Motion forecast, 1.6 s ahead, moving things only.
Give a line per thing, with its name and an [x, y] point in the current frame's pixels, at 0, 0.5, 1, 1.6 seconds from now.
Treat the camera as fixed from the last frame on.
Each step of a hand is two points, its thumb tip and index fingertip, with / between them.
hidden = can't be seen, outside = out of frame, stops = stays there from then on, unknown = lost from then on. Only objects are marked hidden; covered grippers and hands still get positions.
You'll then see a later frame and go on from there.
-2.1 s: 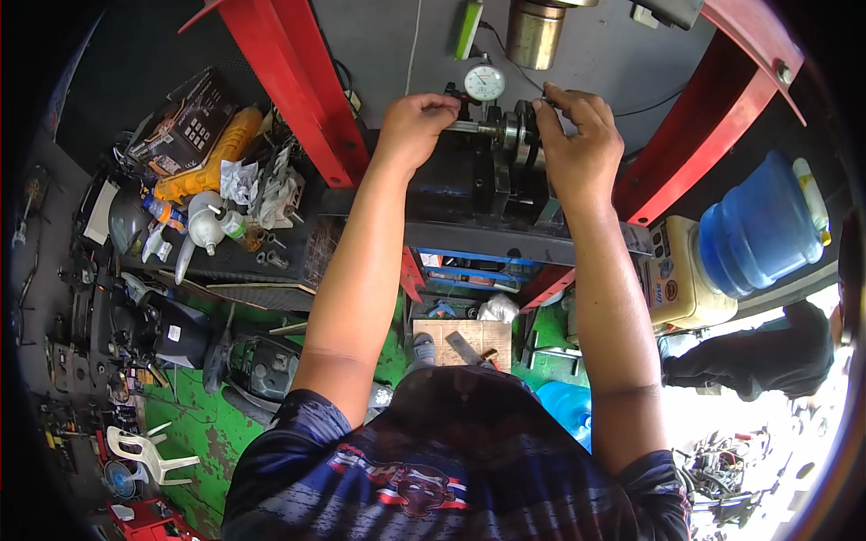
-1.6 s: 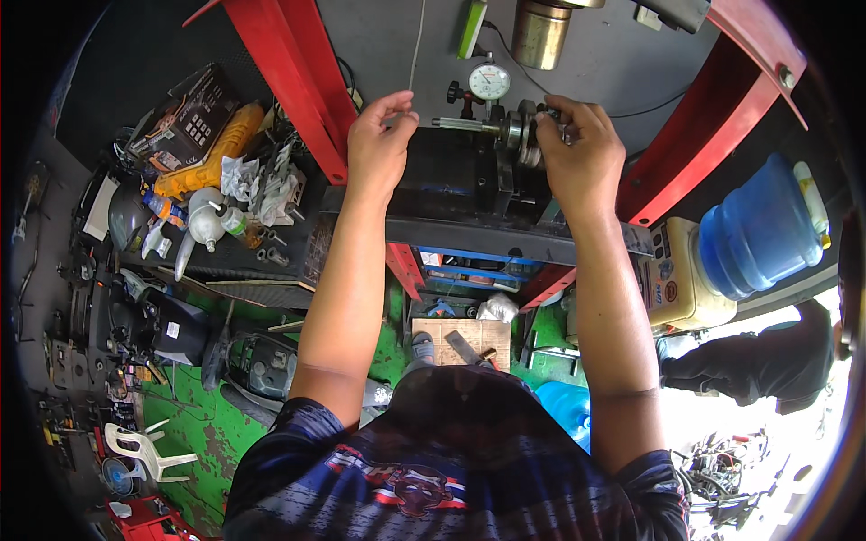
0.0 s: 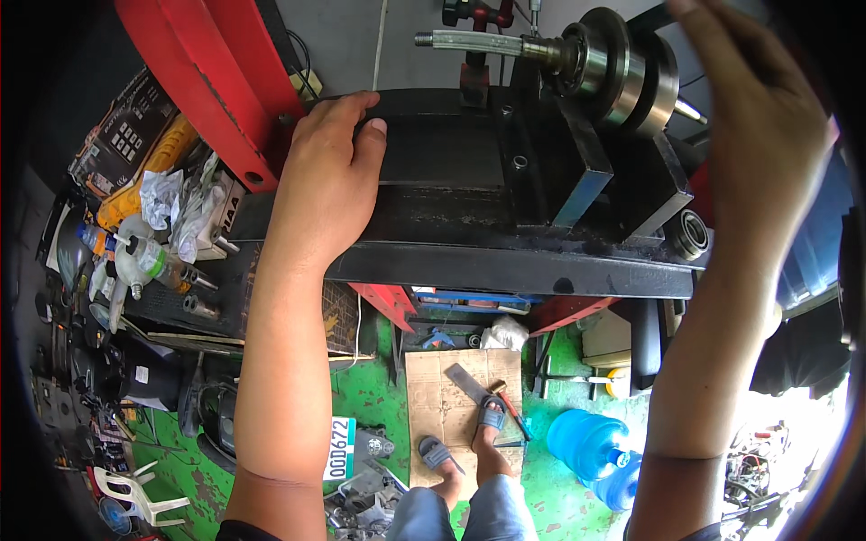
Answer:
right hand: [686, 1]/outside [674, 18]/[687, 5] [703, 25]/[710, 15] [717, 22]/[723, 10]

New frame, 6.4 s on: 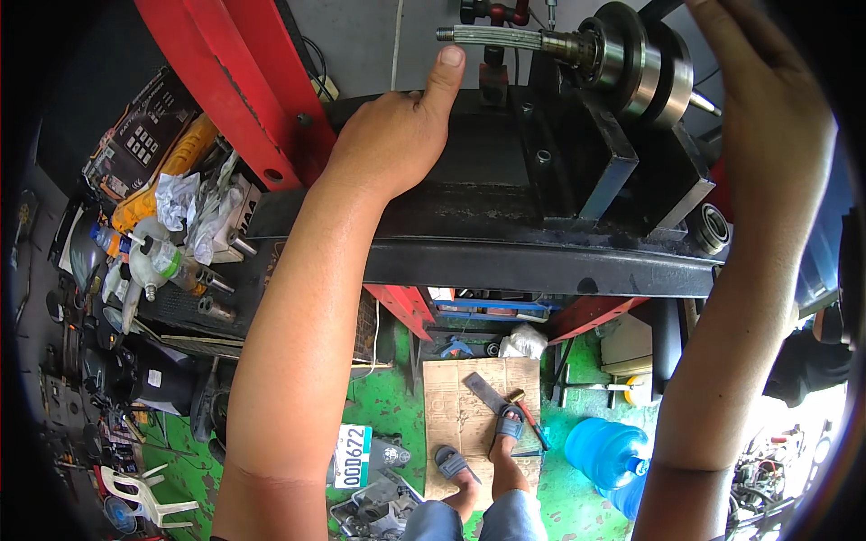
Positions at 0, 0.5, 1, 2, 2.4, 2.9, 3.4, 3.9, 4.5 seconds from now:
steel crankshaft with connecting rod: hidden hidden hidden [632, 64] [633, 64] [634, 64] [634, 60] [604, 67] [746, 386]
left hand: [458, 51]/[424, 85] [460, 47]/[423, 103] [458, 49]/[423, 90] [458, 49]/[420, 99] [459, 49]/[422, 103] [459, 49]/[421, 104] [439, 50]/[415, 106] [449, 29]/[480, 79] [722, 467]/[521, 457]

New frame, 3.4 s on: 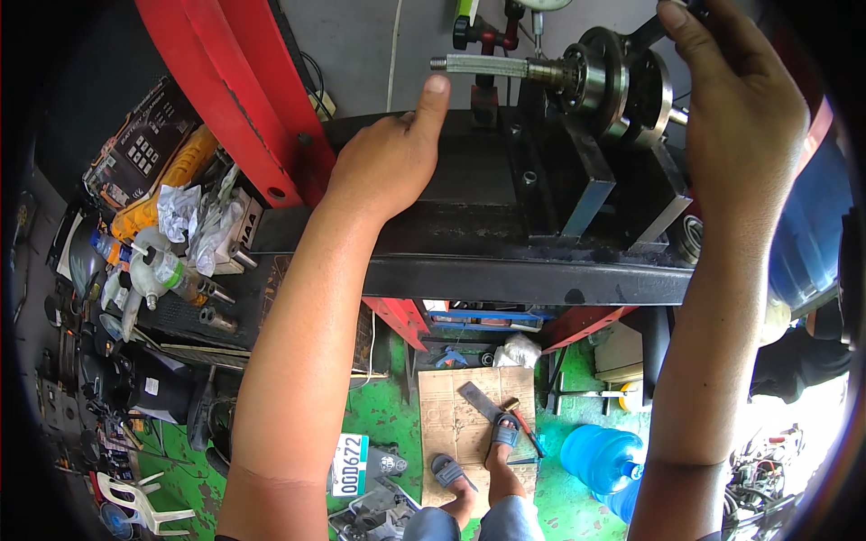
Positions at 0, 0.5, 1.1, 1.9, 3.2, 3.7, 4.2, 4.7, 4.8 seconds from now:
steel crankshaft with connecting rod: [614, 88] [589, 90] [703, 386] [473, 429] [453, 400] stops
red-handled brass hammer: [525, 426] [525, 426] [525, 426] [525, 426] [496, 407] [478, 406] [488, 404] [510, 414] [510, 414]
left hand: [433, 76]/[411, 127] [443, 56]/[472, 104] [626, 432]/[499, 438] [466, 429]/[456, 438] [451, 395]/[443, 400] stops
right hand: [665, 6]/outside [592, 53]/[619, 44] [749, 289]/[777, 257] [498, 428]/[486, 423] [492, 399]/[492, 399] [471, 396]/[473, 392] [482, 393]/[485, 394] [458, 416]/[467, 409] [448, 413]/[451, 414]

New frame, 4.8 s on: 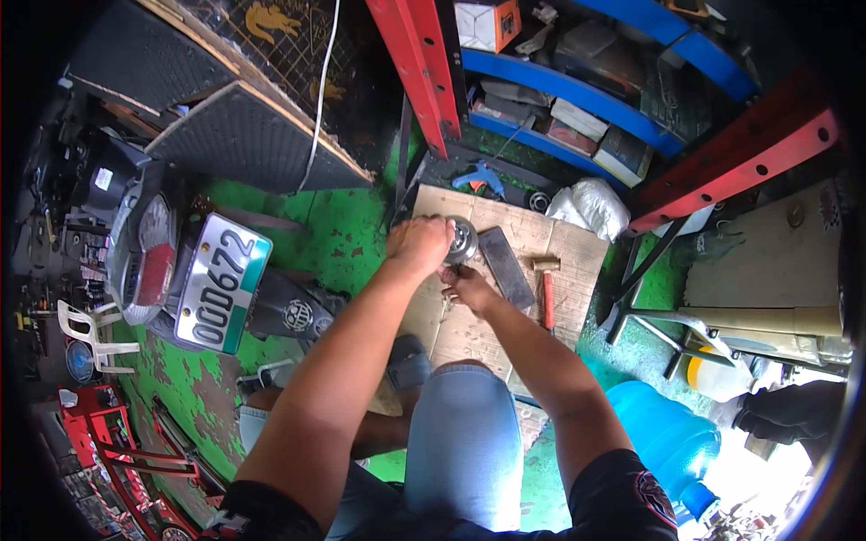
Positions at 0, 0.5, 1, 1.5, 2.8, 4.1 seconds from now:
left hand: [451, 222]/[436, 233] [424, 234]/[410, 253] unknown
right hand: [443, 269]/[449, 276] [492, 252]/[489, 256] unknown

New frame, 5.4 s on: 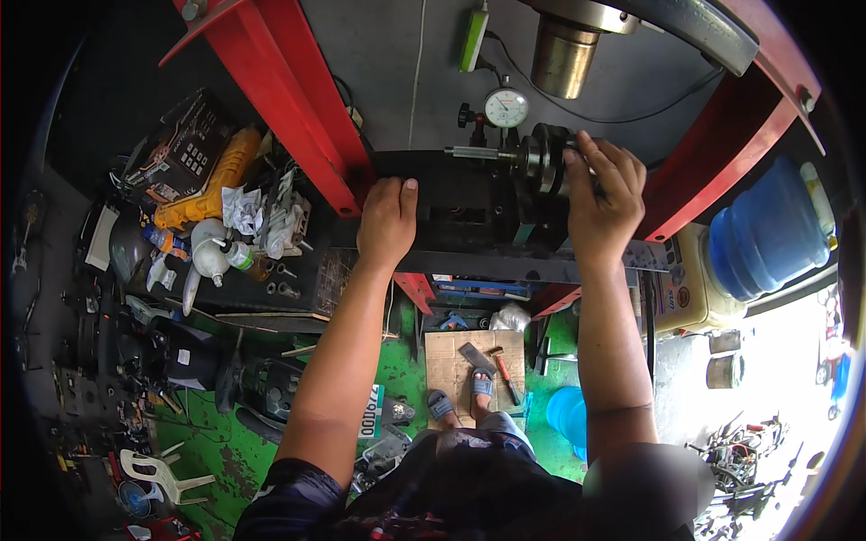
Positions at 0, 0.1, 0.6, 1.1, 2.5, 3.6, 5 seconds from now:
right hand: [573, 155]/[581, 136] [567, 158]/[573, 139] [570, 164]/[575, 146] [574, 159]/[582, 143] [569, 162]/[576, 148] [569, 155]/[575, 143] [580, 158]/[595, 146]

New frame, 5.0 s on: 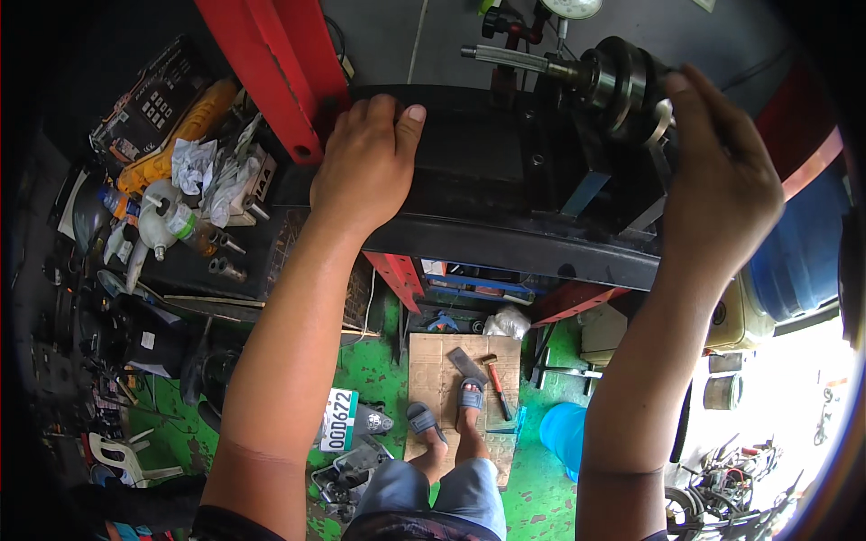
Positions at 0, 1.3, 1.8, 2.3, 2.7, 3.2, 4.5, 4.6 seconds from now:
right hand: [683, 82]/[697, 74] [671, 89]/[685, 85] [715, 90]/[733, 79] [666, 94]/[683, 83] [664, 99]/[678, 86] [699, 98]/[718, 88] [673, 112]/[690, 100] [657, 119]/[675, 105]

